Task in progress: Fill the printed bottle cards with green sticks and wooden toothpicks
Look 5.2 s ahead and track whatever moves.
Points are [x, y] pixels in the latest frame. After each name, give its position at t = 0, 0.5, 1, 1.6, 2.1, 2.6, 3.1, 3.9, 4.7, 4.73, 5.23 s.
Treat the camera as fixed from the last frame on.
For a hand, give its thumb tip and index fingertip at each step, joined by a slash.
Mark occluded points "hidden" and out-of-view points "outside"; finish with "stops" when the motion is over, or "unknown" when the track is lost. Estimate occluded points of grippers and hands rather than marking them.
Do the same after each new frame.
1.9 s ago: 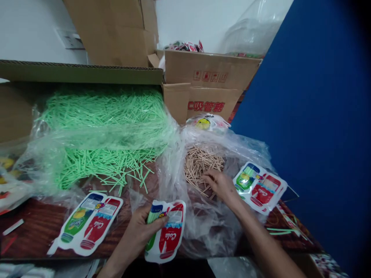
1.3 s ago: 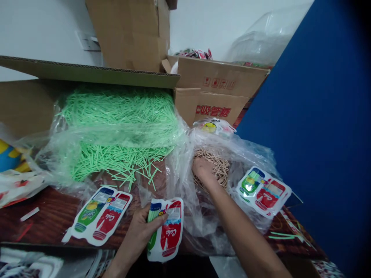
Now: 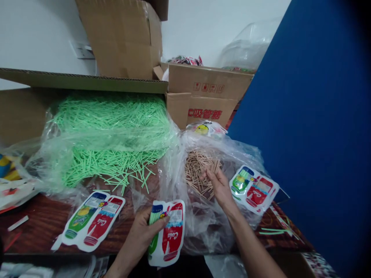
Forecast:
printed Sprite and Cola bottle card: [167, 232] [168, 236] [169, 236] [176, 244] [175, 236] [172, 225] [171, 218] [169, 217] [173, 217] [174, 215] [252, 189]
bunch of wooden toothpicks: [211, 169] [199, 186] [199, 189] [196, 197] [188, 204] [174, 214] [176, 208] [176, 206] [180, 208] [182, 208] [264, 186]
left hand: [171, 218]/[168, 220] [170, 222]/[167, 224] [170, 222]/[168, 224] [177, 231]/[177, 229] [174, 225]/[173, 221] [171, 214]/[170, 210] [169, 215]/[166, 204] [172, 214]/[171, 209] [173, 215]/[172, 211] [173, 215]/[172, 209] [167, 211]/[170, 210]
right hand: [208, 172]/[204, 171] [198, 182]/[195, 185] [198, 185]/[196, 187] [198, 188]/[195, 187] [186, 199]/[183, 198] [180, 204]/[172, 194] [173, 216]/[172, 204] [175, 216]/[173, 208] [178, 215]/[175, 206] [180, 213]/[176, 206] [259, 187]/[261, 183]

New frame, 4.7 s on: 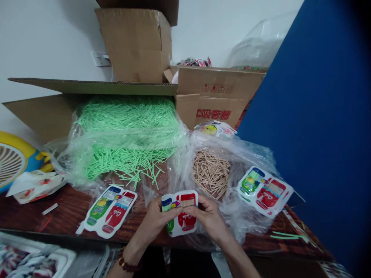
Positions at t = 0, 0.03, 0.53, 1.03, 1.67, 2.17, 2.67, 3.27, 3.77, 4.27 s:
printed Sprite and Cola bottle card: [180, 212] [181, 211] [261, 190] stops
printed Sprite and Cola bottle card: [110, 211] [110, 211] [110, 211] [111, 210] [107, 211] [102, 210] [101, 209] [99, 211] [100, 211] [105, 210]
bunch of wooden toothpicks: [188, 202] [190, 202] [274, 186] [267, 191] stops
bunch of green sticks: hidden hidden hidden hidden hidden hidden hidden hidden [138, 165] [143, 174]
left hand: [181, 209]/[180, 206] [181, 209]/[180, 204] [175, 205]/[178, 205] [110, 200]/[106, 195] [101, 204]/[97, 198] [99, 205]/[96, 199] [100, 204]/[97, 198] [99, 205]/[95, 199] [99, 204]/[95, 198] [97, 201]/[95, 200]
right hand: [186, 208]/[182, 201] [188, 207]/[184, 201] [269, 188]/[270, 184] [228, 182]/[229, 175] [130, 180]/[136, 173] [138, 174]/[138, 174] [125, 166]/[125, 166] [125, 169]/[125, 169] [135, 165]/[135, 167] [140, 178]/[140, 177]

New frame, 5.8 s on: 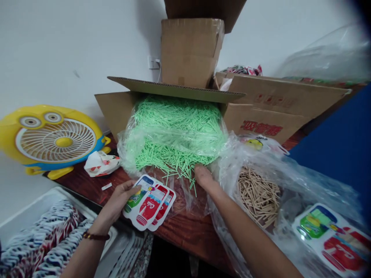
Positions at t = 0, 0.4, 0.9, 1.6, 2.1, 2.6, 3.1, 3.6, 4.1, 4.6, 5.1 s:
printed Sprite and Cola bottle card: [145, 202] [158, 209] [172, 230] [201, 262] [214, 266] [214, 256] [213, 252] [228, 228] [243, 227] [239, 227] [223, 235]
bunch of green sticks: [195, 167] [198, 166] [199, 180] [219, 198] [225, 212] [219, 214] [207, 227] [225, 218] [233, 213] [229, 213] [213, 217]
left hand: [143, 187]/[141, 187] [154, 196]/[155, 193] [168, 209]/[168, 206] [194, 224]/[191, 234] [204, 228]/[202, 239] [203, 221]/[204, 225] [208, 215]/[208, 223] [229, 225]/[226, 215] [239, 221]/[235, 212] [234, 222]/[231, 214] [215, 224]/[214, 221]
right hand: [196, 171]/[193, 172] [194, 168]/[195, 168] [197, 183]/[196, 178] [220, 193]/[219, 190] [227, 208]/[222, 206] [223, 213]/[216, 194] [220, 238]/[213, 205] [236, 219]/[228, 201] [243, 212]/[241, 215] [236, 198]/[236, 205] [221, 206]/[219, 213]

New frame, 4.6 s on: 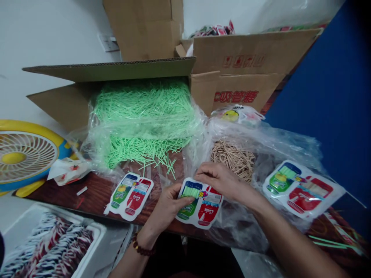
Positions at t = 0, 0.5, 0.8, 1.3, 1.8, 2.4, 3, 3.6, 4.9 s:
printed Sprite and Cola bottle card: [199, 203] [186, 213] [177, 212] [176, 206] [177, 209] [182, 208] [195, 218] [182, 215] [207, 226]
bunch of green sticks: [191, 192] [177, 199] [168, 198] [167, 193] [168, 195] [171, 197] [182, 201] [173, 201] [197, 213]
left hand: [195, 199]/[195, 192] [179, 205]/[180, 201] [171, 205]/[172, 198] [170, 199]/[171, 193] [173, 204]/[174, 191] [176, 204]/[177, 196] [188, 210]/[190, 205] [176, 209]/[178, 200] [211, 217]/[210, 220]
right hand: [196, 176]/[198, 183] [184, 187]/[182, 194] [173, 176]/[175, 182] [170, 166]/[169, 168] [174, 184]/[172, 186] [173, 182]/[176, 189] [187, 192]/[186, 197] [178, 163]/[180, 168] [213, 207]/[219, 213]

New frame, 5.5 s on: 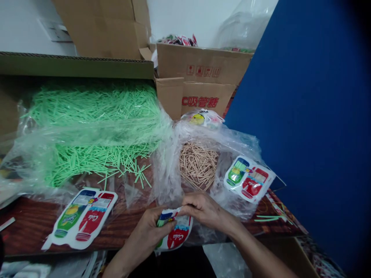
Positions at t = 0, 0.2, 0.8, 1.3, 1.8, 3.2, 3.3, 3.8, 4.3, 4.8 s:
printed Sprite and Cola bottle card: [174, 229] [172, 230] [167, 233] [163, 234] [164, 236] [165, 237] [166, 236] [174, 242] [172, 241] [169, 227]
bunch of green sticks: [164, 222] [162, 220] [157, 222] [153, 222] [153, 222] [154, 223] [155, 222] [162, 220] [159, 219] [157, 210]
bunch of wooden toothpicks: hidden hidden hidden [204, 169] [202, 175] [209, 179] [215, 178] [199, 189] [192, 196] [179, 214]
left hand: [176, 222]/[177, 225] [176, 222]/[175, 227] [172, 225]/[170, 230] [168, 222]/[167, 225] [169, 225]/[168, 226] [170, 226]/[169, 229] [172, 226]/[171, 229] [179, 228]/[180, 227] [177, 227]/[180, 220] [175, 216]/[176, 214]
right hand: [180, 208]/[185, 215] [202, 185]/[200, 186] [210, 173]/[207, 176] [201, 167]/[199, 171] [199, 175]/[197, 174] [208, 175]/[206, 175] [214, 172]/[212, 171] [201, 179]/[198, 179] [191, 191]/[188, 187] [184, 198]/[176, 188]

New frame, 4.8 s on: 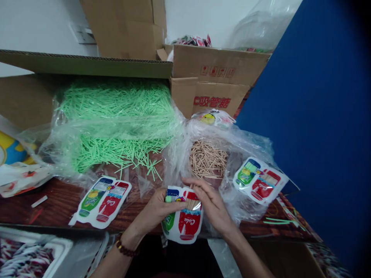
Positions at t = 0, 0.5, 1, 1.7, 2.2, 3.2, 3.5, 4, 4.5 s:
printed Sprite and Cola bottle card: [183, 214] [184, 207] [183, 205] [183, 206] [182, 209] [177, 212] [179, 212] [178, 212] [179, 215]
bunch of wooden toothpicks: [192, 203] [194, 199] [192, 195] [192, 195] [191, 200] [186, 204] [188, 203] [189, 203] [189, 206]
left hand: [187, 206]/[188, 204] [185, 201]/[182, 199] [186, 198]/[183, 194] [187, 198]/[185, 195] [186, 205]/[186, 205] [184, 206]/[185, 210] [185, 206]/[183, 210] [186, 206]/[185, 208] [188, 207]/[189, 207]
right hand: [197, 190]/[189, 180] [189, 208]/[187, 194] [189, 202]/[187, 191] [191, 205]/[190, 196] [204, 191]/[200, 194] [190, 195]/[191, 201] [198, 185]/[197, 190] [200, 175]/[196, 177] [193, 193]/[187, 195]

